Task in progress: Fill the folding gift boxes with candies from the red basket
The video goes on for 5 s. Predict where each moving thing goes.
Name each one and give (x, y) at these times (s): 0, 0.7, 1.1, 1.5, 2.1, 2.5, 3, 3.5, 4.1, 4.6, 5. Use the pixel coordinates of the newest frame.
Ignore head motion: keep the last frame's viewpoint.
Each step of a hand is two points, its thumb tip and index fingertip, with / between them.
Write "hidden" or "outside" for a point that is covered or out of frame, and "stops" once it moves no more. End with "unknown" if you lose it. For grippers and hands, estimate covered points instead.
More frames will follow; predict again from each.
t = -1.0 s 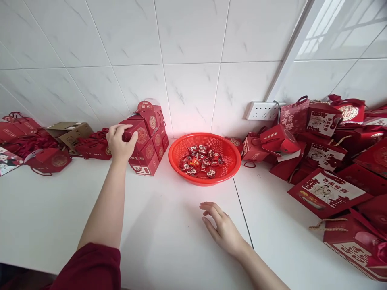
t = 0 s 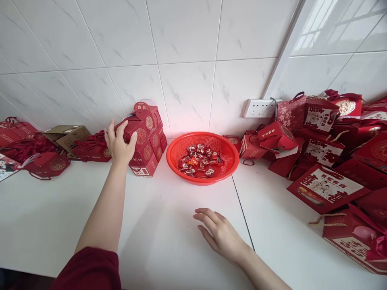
red gift box with cord handle: (278, 138) (278, 138) (278, 138) (278, 138) (273, 131) (282, 135) (251, 228) (192, 213) (198, 215) (198, 213) (196, 220)
left hand: (136, 135)/(126, 122) (214, 232)/(224, 219) (216, 228)/(226, 214) (217, 228)/(227, 213) (218, 233)/(225, 216) (219, 240)/(226, 221) (184, 196)/(190, 191) (188, 203)/(188, 191) (184, 200)/(188, 192) (186, 202)/(194, 207) (189, 226)/(195, 223)
right hand: (204, 227)/(194, 219) (255, 196)/(251, 185) (313, 199)/(314, 194) (284, 181)/(279, 177) (271, 147)/(279, 141) (273, 144)/(277, 137) (275, 202)/(269, 199) (211, 233)/(204, 226) (219, 219)/(207, 218) (215, 215)/(206, 214) (215, 215)/(205, 213)

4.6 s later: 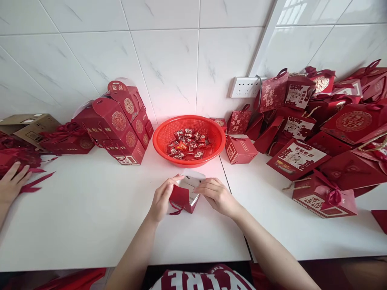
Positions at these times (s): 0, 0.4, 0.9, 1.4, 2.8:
red gift box with cord handle: (186, 193) (185, 198) (190, 197) (189, 199) (187, 184)
left hand: (174, 184)/(182, 189) (178, 206)/(185, 203) (189, 214)/(189, 213) (187, 224)/(183, 178) (186, 199)/(180, 168)
right hand: (203, 193)/(194, 193) (203, 193)/(193, 193) (204, 190)/(194, 179) (196, 193)/(190, 181) (205, 140)/(199, 139)

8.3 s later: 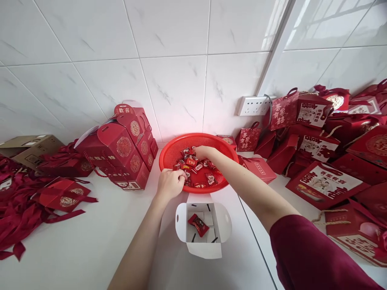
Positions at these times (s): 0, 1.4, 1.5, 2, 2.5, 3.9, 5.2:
red candy with round emblem: hidden hidden hidden (189, 156) (189, 150) (208, 226) (208, 226)
left hand: (181, 175)/(186, 180) (182, 175)/(182, 184) (182, 175)/(182, 184) (182, 175)/(182, 184) (182, 175)/(183, 183) (191, 170)/(192, 161) (197, 158)/(197, 155)

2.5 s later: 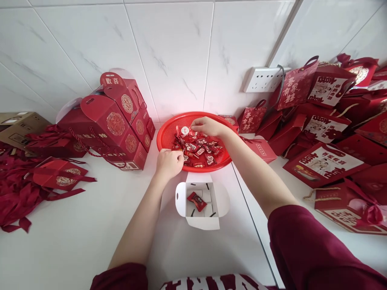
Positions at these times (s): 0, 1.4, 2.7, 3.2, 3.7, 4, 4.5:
red candy with round emblem: (186, 130) (204, 203) stops
dark red candy with white lettering: hidden hidden hidden (190, 145) (200, 154) (198, 213) (198, 213)
left hand: (179, 156)/(180, 164) (188, 152)/(189, 142) (195, 138)/(195, 135) (195, 141)/(192, 142) (201, 144)/(199, 150) (179, 172)/(179, 178) (192, 237)/(184, 184)
right hand: (192, 129)/(191, 132) (221, 181)/(216, 166) (221, 178)/(217, 165) (221, 178)/(218, 165) (223, 177)/(220, 164) (223, 178)/(220, 164) (238, 223)/(219, 184)

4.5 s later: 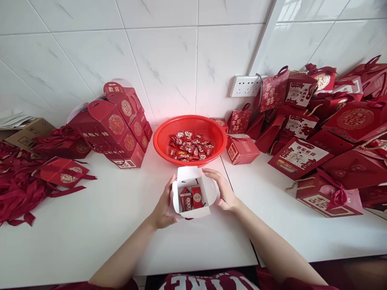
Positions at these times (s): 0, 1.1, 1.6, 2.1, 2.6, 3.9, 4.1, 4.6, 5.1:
red gift box with cord handle: (192, 196) (189, 201) (187, 195) (172, 197) (129, 186) (123, 175) (121, 177) (121, 173) (120, 174)
left hand: (179, 217)/(175, 175) (189, 216)/(185, 180) (176, 198)/(185, 186) (180, 212)/(177, 191) (134, 192)/(132, 177) (129, 179)/(124, 167) (129, 179)/(123, 167) (130, 175)/(123, 163) (176, 175)/(182, 165)
right hand: (218, 204)/(205, 174) (198, 207)/(190, 187) (196, 208)/(188, 189) (190, 210)/(181, 194) (188, 214)/(180, 205) (190, 211)/(182, 206) (190, 211)/(182, 206) (197, 193)/(190, 187) (233, 148)/(248, 135)

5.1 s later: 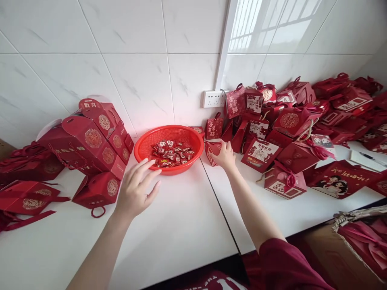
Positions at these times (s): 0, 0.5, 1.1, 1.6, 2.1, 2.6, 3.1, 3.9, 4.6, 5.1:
red gift box with gold stripe: (215, 152) (210, 180) (175, 199) (176, 196) (178, 195) (178, 196) (180, 199) (179, 205) (176, 210) (174, 202)
left hand: (157, 182)/(161, 171) (172, 197)/(174, 180) (160, 194)/(164, 186) (171, 201)/(171, 183) (175, 205)/(175, 191) (155, 210)/(167, 198) (162, 204)/(168, 202) (171, 211)/(169, 200) (166, 194)/(168, 196) (162, 197)/(151, 217)
right hand: (210, 153)/(221, 141) (214, 194)/(218, 166) (188, 183)/(181, 185) (188, 197)/(176, 192) (194, 189)/(184, 189) (193, 183)/(198, 188) (185, 187)/(196, 195) (187, 220)/(177, 185) (183, 220)/(183, 218) (184, 200)/(183, 201)

